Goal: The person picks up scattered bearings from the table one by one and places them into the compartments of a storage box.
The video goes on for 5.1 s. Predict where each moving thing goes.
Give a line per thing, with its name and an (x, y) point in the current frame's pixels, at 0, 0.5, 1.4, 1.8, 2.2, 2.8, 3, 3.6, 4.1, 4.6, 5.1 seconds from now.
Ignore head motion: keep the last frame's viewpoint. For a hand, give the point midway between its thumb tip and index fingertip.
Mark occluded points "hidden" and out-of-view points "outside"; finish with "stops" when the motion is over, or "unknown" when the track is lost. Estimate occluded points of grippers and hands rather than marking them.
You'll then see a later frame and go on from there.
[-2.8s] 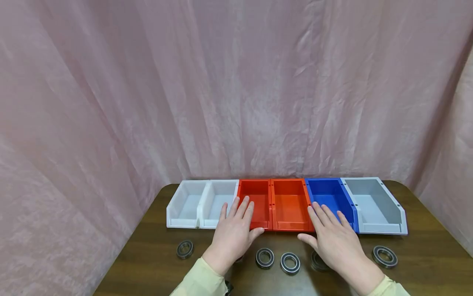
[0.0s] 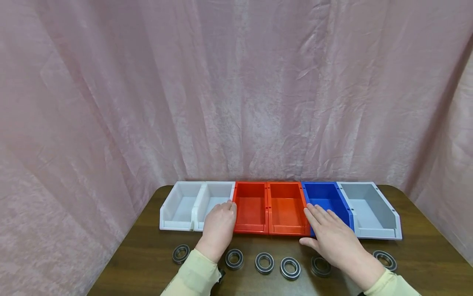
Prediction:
right hand: (299, 225) (322, 229) (367, 247) (373, 255) (373, 264) (373, 265) (372, 265) (375, 265) (376, 266) (377, 261) (379, 263)

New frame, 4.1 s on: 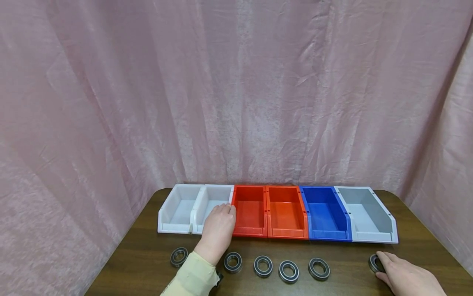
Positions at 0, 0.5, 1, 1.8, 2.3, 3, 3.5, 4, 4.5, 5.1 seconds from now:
steel ball bearing: (381, 264) (381, 264) (382, 264) (382, 258) (382, 248) (384, 232) (383, 224) (378, 216) (369, 211) (362, 208)
right hand: (373, 269) (374, 264) (376, 266) (376, 259) (376, 249) (381, 235) (380, 228) (376, 222) (365, 216) (358, 208)

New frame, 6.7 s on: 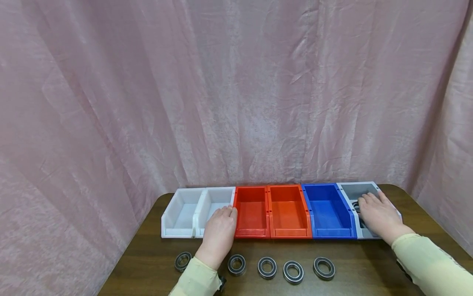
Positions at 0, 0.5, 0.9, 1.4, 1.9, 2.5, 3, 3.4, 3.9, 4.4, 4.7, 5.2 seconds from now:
right hand: (357, 207) (358, 207) (361, 207) (361, 210) (361, 212) (361, 212) (356, 205) (356, 203) (352, 207) (335, 225) (330, 238) (322, 253)

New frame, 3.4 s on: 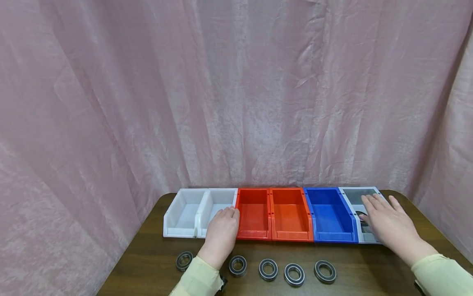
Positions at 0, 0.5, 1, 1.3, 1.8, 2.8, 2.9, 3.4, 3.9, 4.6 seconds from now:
right hand: (358, 207) (354, 211) (337, 228) (332, 241) (324, 256) unknown

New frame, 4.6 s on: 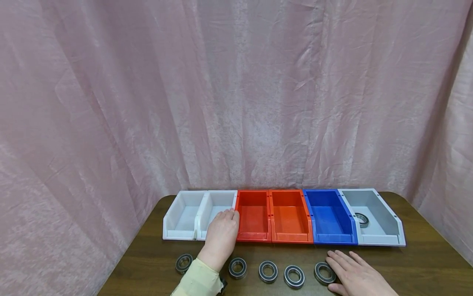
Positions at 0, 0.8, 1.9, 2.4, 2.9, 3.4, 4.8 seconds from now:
steel ball bearing: (325, 273) (325, 273) (326, 273) (327, 267) (330, 256) (333, 239) (328, 212)
right hand: (322, 274) (317, 274) (318, 276) (319, 268) (321, 257) (326, 240) (323, 213)

